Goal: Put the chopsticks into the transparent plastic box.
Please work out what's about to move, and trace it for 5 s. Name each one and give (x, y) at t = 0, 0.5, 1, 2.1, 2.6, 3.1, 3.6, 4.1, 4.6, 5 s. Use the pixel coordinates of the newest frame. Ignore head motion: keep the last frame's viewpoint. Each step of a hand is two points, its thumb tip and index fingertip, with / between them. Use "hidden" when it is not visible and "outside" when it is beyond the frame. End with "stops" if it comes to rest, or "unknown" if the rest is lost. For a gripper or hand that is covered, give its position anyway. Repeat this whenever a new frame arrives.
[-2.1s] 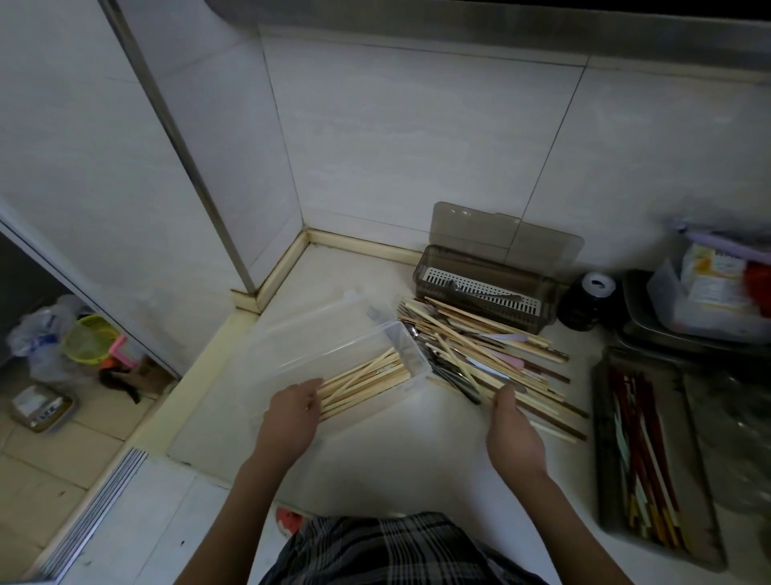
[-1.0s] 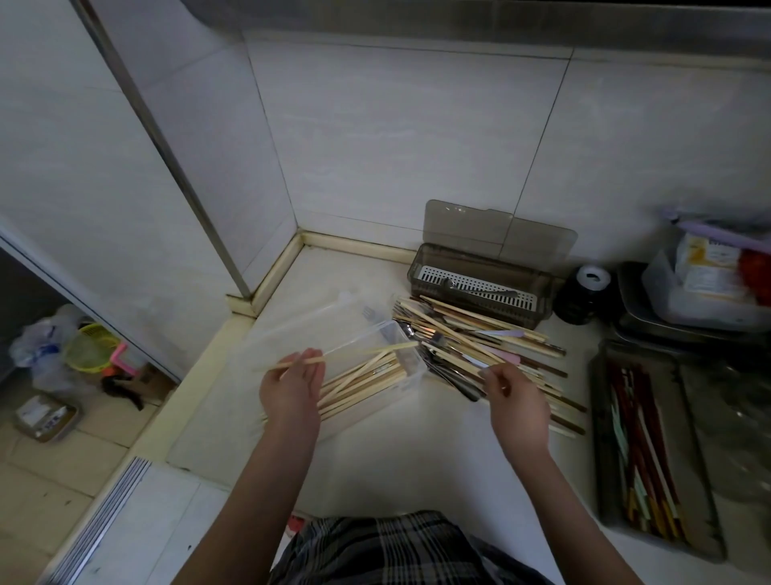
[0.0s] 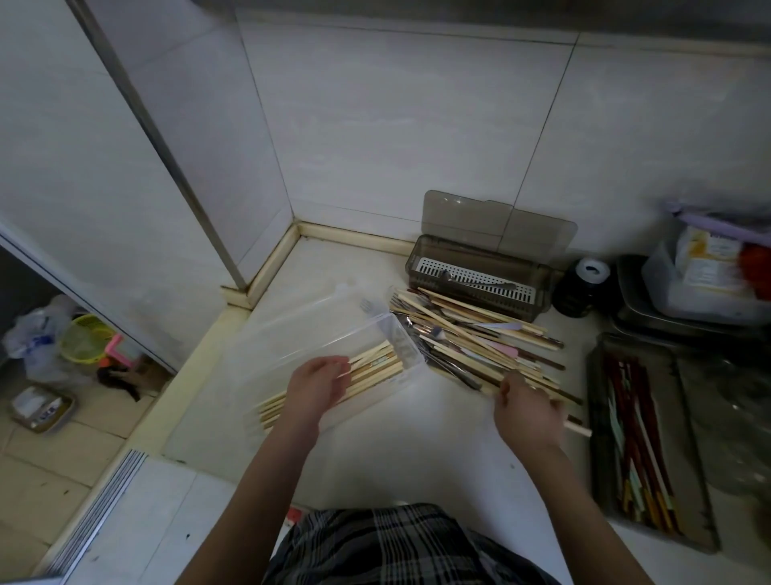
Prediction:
light wooden chopstick: (520, 402) (528, 397) (529, 398) (338, 363) hidden hidden hidden hidden hidden hidden
dark brown chopstick: hidden hidden hidden (522, 402) (472, 363) (382, 367) (332, 384) (343, 390) stops
light wooden chopstick: hidden hidden hidden hidden hidden hidden hidden (491, 387) (503, 391) (494, 368)
left hand: (342, 365)/(351, 360) (413, 357)/(426, 344) (450, 399)/(460, 381) (288, 389)/(299, 391) (301, 385)/(309, 369) (341, 377)/(349, 374) (292, 400)/(301, 403) (303, 399)/(310, 396) (307, 395)/(312, 398) (314, 366)/(320, 357)
right hand: (502, 391)/(503, 387) (511, 375)/(513, 406) (514, 374)/(515, 404) (500, 387)/(504, 379) (489, 383)/(470, 358) (462, 363)/(459, 350) (494, 392)/(497, 373) (511, 421)/(510, 402) (520, 398)/(519, 382) (501, 386)/(489, 364)

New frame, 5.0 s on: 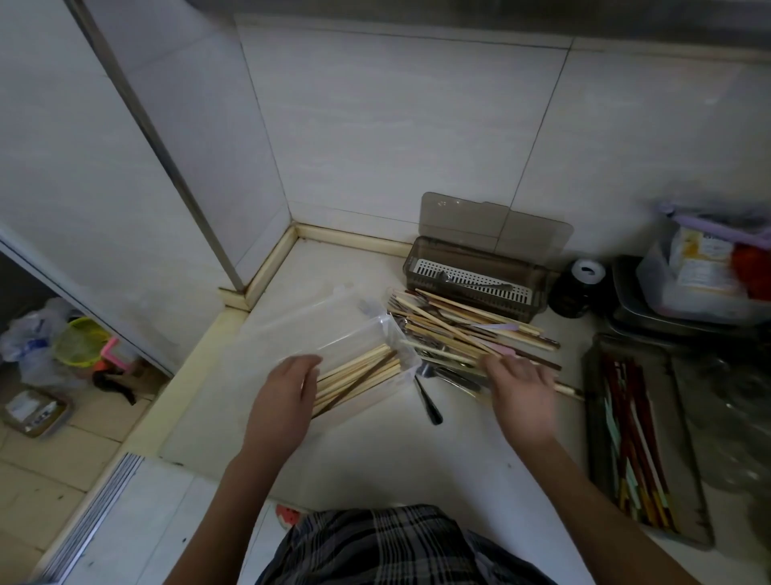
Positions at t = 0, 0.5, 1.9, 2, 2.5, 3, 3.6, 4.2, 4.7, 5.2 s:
light wooden chopstick: (492, 368) (355, 376) hidden hidden hidden hidden hidden hidden hidden hidden
light wooden chopstick: hidden hidden (458, 361) (395, 368) (332, 376) hidden hidden hidden hidden hidden
light wooden chopstick: hidden hidden hidden hidden hidden (483, 356) (486, 341) (337, 379) hidden hidden
light wooden chopstick: hidden hidden hidden hidden (448, 342) (448, 342) (448, 342) (448, 342) (449, 347) (416, 310)
left hand: (313, 366)/(318, 357) (326, 383)/(337, 371) (314, 368)/(310, 352) (344, 372)/(340, 347) (293, 391)/(294, 401) (298, 403)/(305, 401) (333, 367)/(341, 353) (311, 391)/(318, 396) (315, 397)/(317, 408) (346, 359)/(344, 339)
right hand: (499, 386)/(487, 364) (487, 353)/(489, 340) (507, 375)/(490, 359) (469, 373)/(451, 354) (520, 371)/(522, 347) (533, 380)/(532, 370) (542, 372)/(528, 349) (504, 370)/(509, 357) (485, 383)/(484, 373) (458, 353)/(449, 346)

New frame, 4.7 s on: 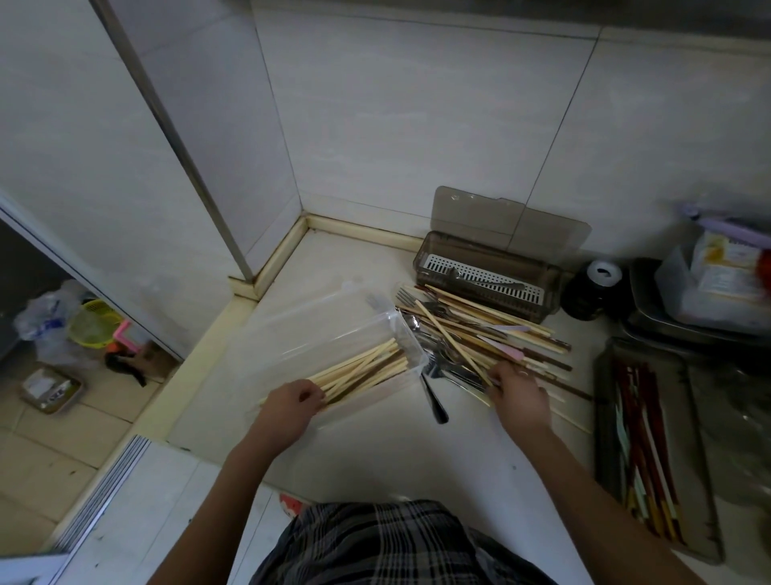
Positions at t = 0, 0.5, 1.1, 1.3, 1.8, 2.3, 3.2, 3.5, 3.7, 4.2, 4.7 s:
light wooden chopstick: (459, 347) (427, 310) (356, 306) (352, 379) hidden hidden hidden hidden hidden hidden hidden
light wooden chopstick: hidden hidden hidden hidden (528, 393) (516, 361) (338, 377) hidden hidden hidden hidden
light wooden chopstick: hidden hidden hidden hidden hidden hidden (519, 385) (501, 356) (507, 365) (387, 365) (341, 372)
left hand: (320, 390)/(322, 402) (353, 354)/(352, 334) (344, 335)/(338, 338) (348, 379)/(347, 376) (334, 392)/(336, 387) (359, 353)/(360, 328) (296, 392)/(306, 378) (342, 352)/(350, 335) (376, 347)/(384, 329) (375, 368)/(388, 355) (292, 394)/(297, 394)
right hand: (492, 383)/(491, 373) (467, 352)/(457, 345) (496, 372)/(494, 366) (516, 396)/(522, 378) (521, 386)/(523, 373) (510, 363)/(503, 353) (510, 392)/(497, 374) (496, 370)/(481, 353) (503, 373)/(488, 355) (448, 360)/(442, 346) (523, 388)/(524, 377)

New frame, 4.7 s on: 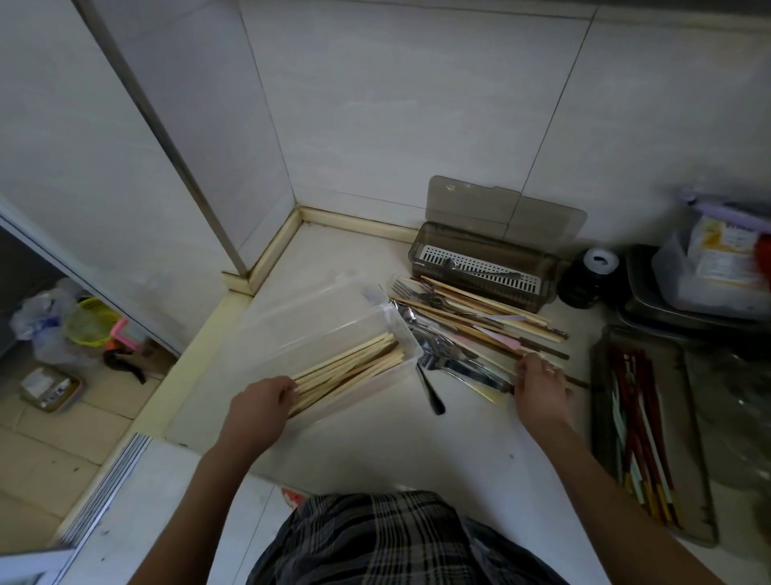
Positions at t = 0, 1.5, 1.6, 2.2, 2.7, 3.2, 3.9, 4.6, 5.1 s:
tan wooden chopstick: hidden (487, 344) (496, 356) (473, 339) (380, 346) (325, 367) hidden hidden hidden
dark brown chopstick: hidden hidden hidden hidden hidden (505, 372) (496, 324) (407, 386) (333, 346)
left hand: (289, 388)/(294, 388) (298, 387)/(307, 378) (300, 390)/(308, 379) (319, 350)/(322, 327) (335, 362)/(348, 352) (298, 384)/(311, 374) (308, 394)/(315, 390) (386, 392)/(382, 391) (308, 368)/(307, 381)
right hand: (520, 378)/(521, 367) (516, 370)/(522, 348) (515, 377)/(525, 359) (513, 367)/(498, 344) (514, 362)/(517, 350) (529, 386)/(532, 382) (542, 349)/(541, 354) (472, 349)/(472, 367) (520, 387)/(521, 370)

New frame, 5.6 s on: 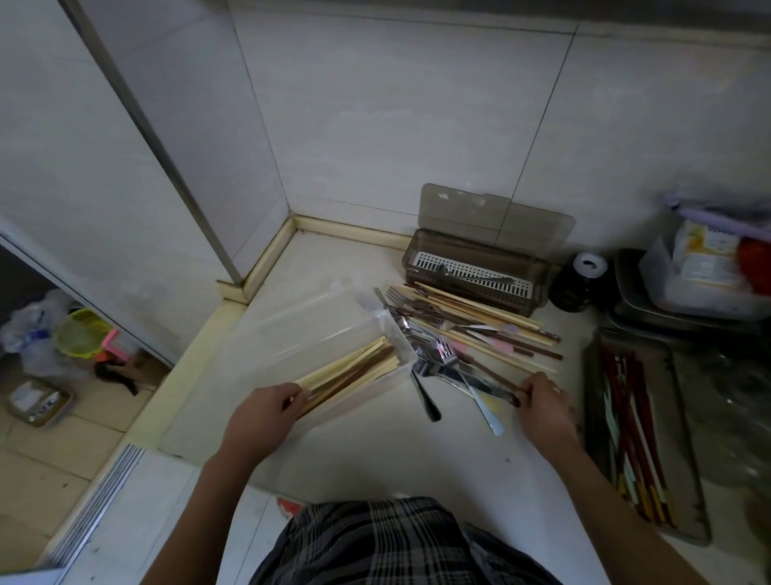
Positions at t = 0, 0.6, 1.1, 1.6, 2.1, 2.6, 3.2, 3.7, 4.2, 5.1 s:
dark brown chopstick: (340, 378) (326, 385) (326, 385) (326, 385) hidden hidden hidden hidden hidden hidden
dark brown chopstick: (512, 386) (488, 346) (430, 355) (409, 365) (343, 364) (336, 379) hidden hidden hidden hidden
light wooden chopstick: hidden hidden hidden hidden hidden (483, 358) (482, 321) (475, 337) (474, 338) (406, 344)
left hand: (308, 389)/(295, 412) (303, 400)/(315, 387) (339, 357)/(335, 328) (350, 376)/(356, 373) (314, 388)/(320, 384) (311, 404)/(311, 401) (308, 407)/(314, 404) (305, 403)/(307, 401) (305, 405)/(297, 396) (347, 353)/(361, 341)
right hand: (524, 394)/(522, 394) (512, 370)/(506, 364) (464, 362)/(455, 356) (471, 358)/(460, 354) (524, 373)/(520, 344) (524, 383)/(525, 373) (535, 361)/(532, 360) (527, 371)/(522, 373) (524, 372)/(520, 374) (473, 333)/(465, 337)

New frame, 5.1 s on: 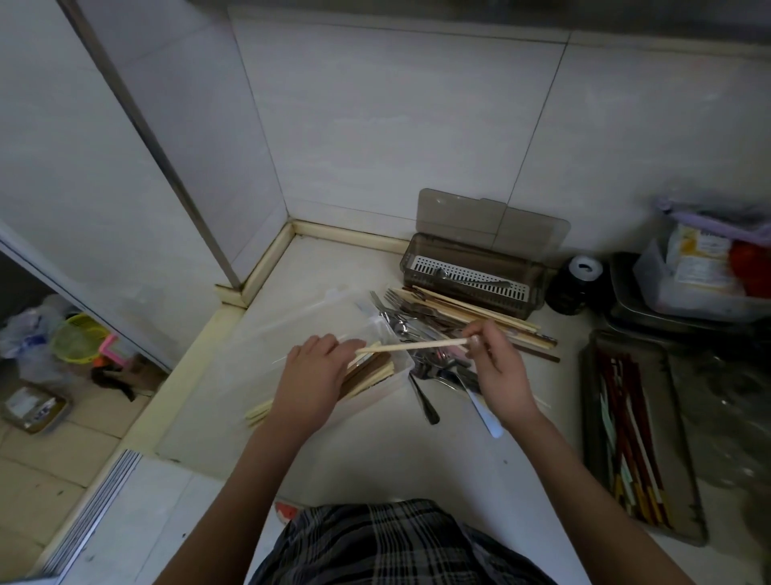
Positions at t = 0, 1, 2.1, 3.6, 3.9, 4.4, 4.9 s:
light wooden chopstick: (404, 346) (328, 379) hidden hidden hidden hidden hidden
light wooden chopstick: hidden (475, 363) (363, 365) hidden hidden hidden hidden
dark brown chopstick: hidden hidden (456, 346) (386, 378) (328, 359) (328, 384) (328, 384)
left hand: (346, 355)/(359, 343) (273, 412)/(291, 404) (332, 384)/(336, 372) (344, 380)/(348, 384) (286, 390)/(294, 403) (290, 417)/(281, 423) (287, 423)/(289, 415)
right hand: (471, 335)/(462, 339) (508, 393)/(514, 381) (476, 373)/(472, 342) (464, 373)/(456, 362) (504, 379)/(496, 358) (522, 374)/(522, 345) (535, 375)/(532, 368)

